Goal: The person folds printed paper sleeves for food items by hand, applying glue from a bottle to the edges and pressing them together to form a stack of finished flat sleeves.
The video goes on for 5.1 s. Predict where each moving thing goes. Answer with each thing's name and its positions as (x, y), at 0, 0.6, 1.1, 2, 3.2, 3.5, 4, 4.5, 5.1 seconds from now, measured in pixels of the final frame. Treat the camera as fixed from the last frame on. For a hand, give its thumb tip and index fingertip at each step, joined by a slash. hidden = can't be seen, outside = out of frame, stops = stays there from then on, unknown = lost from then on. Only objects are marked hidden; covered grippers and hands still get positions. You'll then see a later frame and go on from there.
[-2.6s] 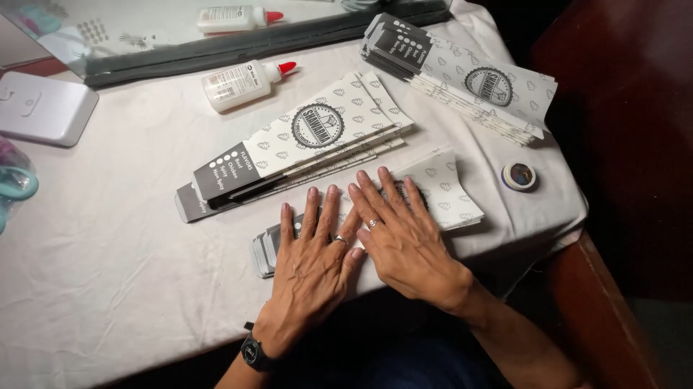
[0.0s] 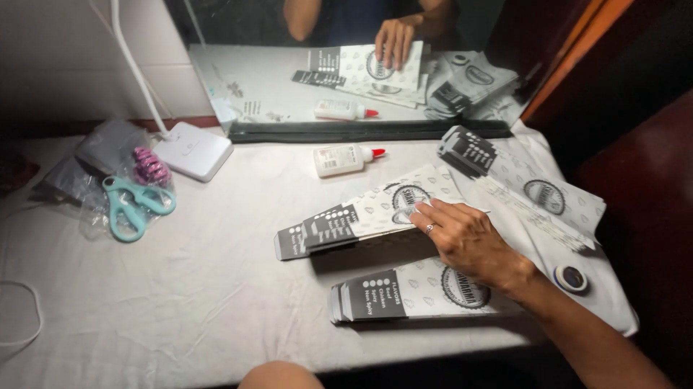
bunch of printed paper sleeves: (392, 209) (440, 277) (428, 311) (423, 302) (408, 332) (410, 339) (401, 344) (216, 333) (390, 343)
printed paper sleeve: hidden hidden hidden hidden hidden hidden (422, 334) (452, 281) (440, 273)
right hand: (434, 226)/(409, 216) (453, 270)/(448, 271) (530, 253)/(509, 237) (499, 290)/(496, 269) (473, 314)/(475, 291) (486, 310)/(482, 278) (478, 310)/(476, 298) (529, 273)/(519, 262) (462, 317)/(463, 301)

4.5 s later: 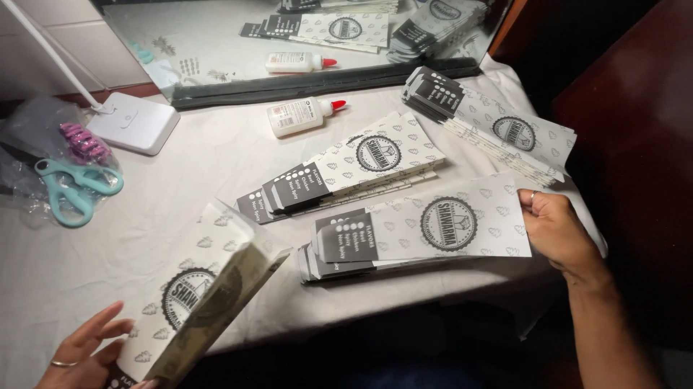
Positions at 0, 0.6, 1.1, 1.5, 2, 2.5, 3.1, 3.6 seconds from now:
bunch of printed paper sleeves: (197, 303) (361, 290) (216, 295) (330, 299) (373, 299) (203, 310) (364, 301) (360, 308)
printed paper sleeve: (428, 227) (411, 218) hidden hidden hidden hidden hidden hidden
printed paper sleeve: hidden hidden hidden hidden (398, 289) (425, 232) (409, 224) (409, 224)
left hand: (135, 368)/(129, 306) (310, 342)/(302, 263) (168, 366)/(154, 290) (273, 356)/(261, 278) (325, 348)/(318, 268) outside/(131, 319) (318, 361)/(309, 276) (314, 366)/(306, 282)
right hand: (502, 209)/(492, 200) (435, 258)/(435, 243) (506, 221)/(505, 200) (460, 239)/(455, 224) (448, 261)/(445, 234) (517, 204)/(512, 195) (441, 263)/(434, 240) (441, 260)/(435, 248)

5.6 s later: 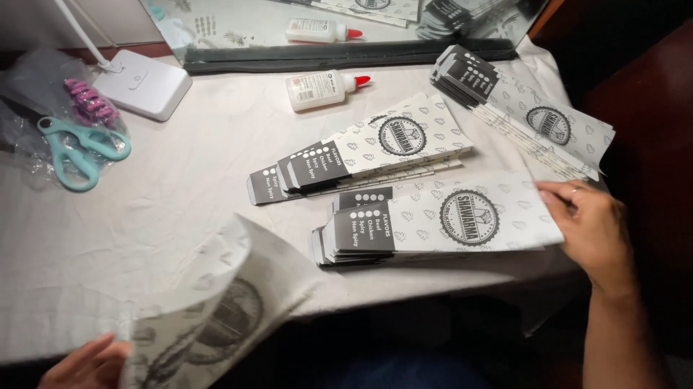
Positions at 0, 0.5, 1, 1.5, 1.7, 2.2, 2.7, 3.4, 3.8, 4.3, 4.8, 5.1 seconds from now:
bunch of printed paper sleeves: hidden (324, 303) (261, 278) (407, 274) (402, 280) (139, 239) (451, 215) (434, 222) stops
printed paper sleeve: (449, 219) (427, 207) hidden hidden hidden hidden hidden hidden hidden hidden hidden hidden
printed paper sleeve: hidden (424, 265) (441, 207) (439, 207) (439, 207) hidden hidden hidden hidden hidden hidden hidden
right hand: (546, 198)/(541, 185) (495, 237)/(495, 229) (548, 210)/(548, 181) (480, 248)/(478, 238) (490, 239)/(491, 224) (527, 204)/(522, 195) (517, 221)/(514, 204) (478, 268)/(439, 181) (458, 260)/(446, 177) (426, 239)/(420, 193) (448, 245)/(468, 179) (451, 247)/(480, 172)

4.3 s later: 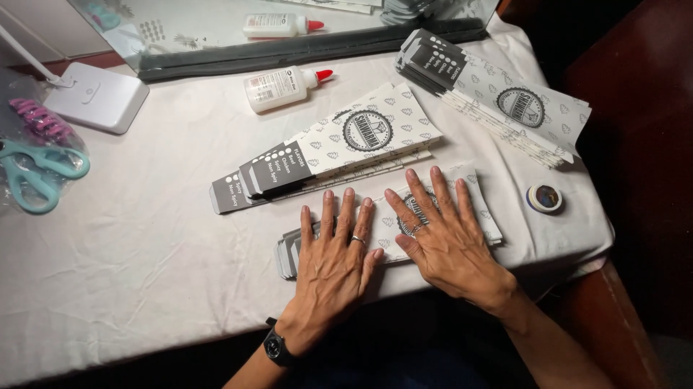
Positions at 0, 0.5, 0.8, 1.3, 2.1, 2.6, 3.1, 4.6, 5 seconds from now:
bunch of printed paper sleeves: (351, 138) (351, 138) (351, 138) (350, 142) (359, 224) (249, 273) (283, 286) (195, 308) (291, 305)
printed paper sleeve: hidden hidden hidden hidden hidden (426, 217) (401, 222) hidden hidden
printed paper sleeve: hidden hidden hidden hidden hidden hidden hidden (411, 211) (384, 218)
left hand: (379, 249)/(369, 201) (372, 256)/(351, 200) (321, 188)/(310, 144) (338, 187)/(317, 134) (309, 290)/(295, 213) (201, 343)/(189, 280) (239, 362)/(219, 297) (150, 382)/(137, 326) (252, 372)/(234, 308)
right hand: (395, 240)/(386, 192) (421, 242)/(438, 173) (423, 244)/(449, 166) (497, 219)/(486, 161) (451, 192)/(455, 162) (504, 185)/(500, 174) (467, 211)/(466, 197) (493, 202)/(483, 187) (432, 240)/(427, 222)

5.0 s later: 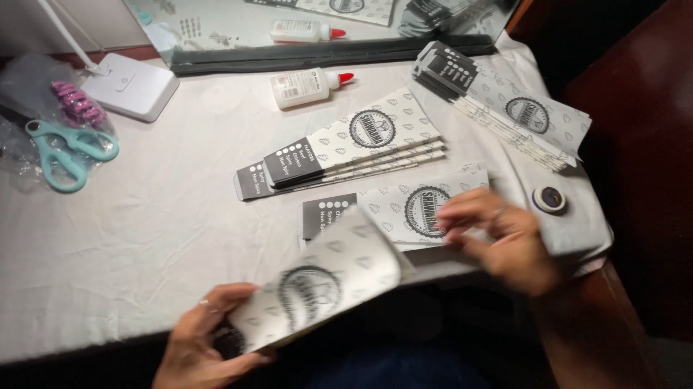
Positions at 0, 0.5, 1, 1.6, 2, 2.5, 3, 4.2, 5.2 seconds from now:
bunch of printed paper sleeves: (309, 294) (344, 300) (237, 305) (350, 303) (205, 315) (343, 300) (347, 300) (325, 304) (353, 298)
printed paper sleeve: hidden (405, 271) (405, 213) (405, 213) hidden hidden hidden hidden hidden
printed paper sleeve: hidden hidden hidden (377, 292) (423, 210) (403, 211) (403, 211) hidden hidden
printed paper sleeve: hidden hidden hidden hidden hidden hidden hidden (408, 266) (406, 209)
left hand: (270, 357)/(254, 294) (300, 352)/(288, 289) (193, 361)/(200, 324) (311, 357)/(299, 294) (144, 383)/(151, 335) (308, 352)/(294, 292) (307, 351)/(297, 291) (282, 355)/(274, 300) (315, 350)/(304, 288)
right hand: (449, 234)/(445, 216) (447, 241)/(442, 222) (507, 189)/(501, 176) (434, 260)/(427, 234) (509, 209)/(511, 214) (414, 269)/(414, 250) (452, 246)/(439, 224) (451, 249)/(445, 227) (440, 260)/(434, 246)

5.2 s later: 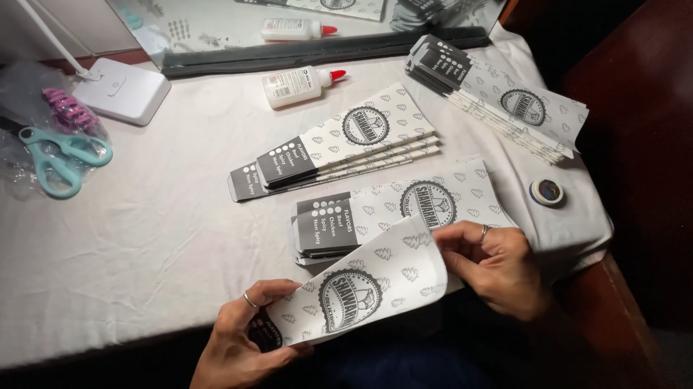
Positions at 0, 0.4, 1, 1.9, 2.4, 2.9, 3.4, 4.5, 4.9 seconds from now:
bunch of printed paper sleeves: (349, 297) (271, 304) (337, 303) (167, 299) (371, 295) (434, 223) (408, 210) stops
printed paper sleeve: hidden (431, 225) (413, 214) hidden hidden hidden hidden hidden hidden
left hand: (311, 351)/(299, 288) (235, 365)/(215, 309) (295, 356)/(280, 297) outside/(109, 329) (326, 348)/(316, 282) (336, 276)/(333, 224) (380, 289)/(381, 171) (393, 259)/(375, 184) (394, 258)/(387, 188)
right hand: (435, 256)/(429, 243) (523, 202)/(515, 195) (448, 259)/(446, 239) (518, 202)/(518, 176) (443, 260)/(441, 242) (524, 195)/(524, 180) (462, 281)/(414, 177) (406, 257)/(402, 231) (416, 258)/(398, 241)

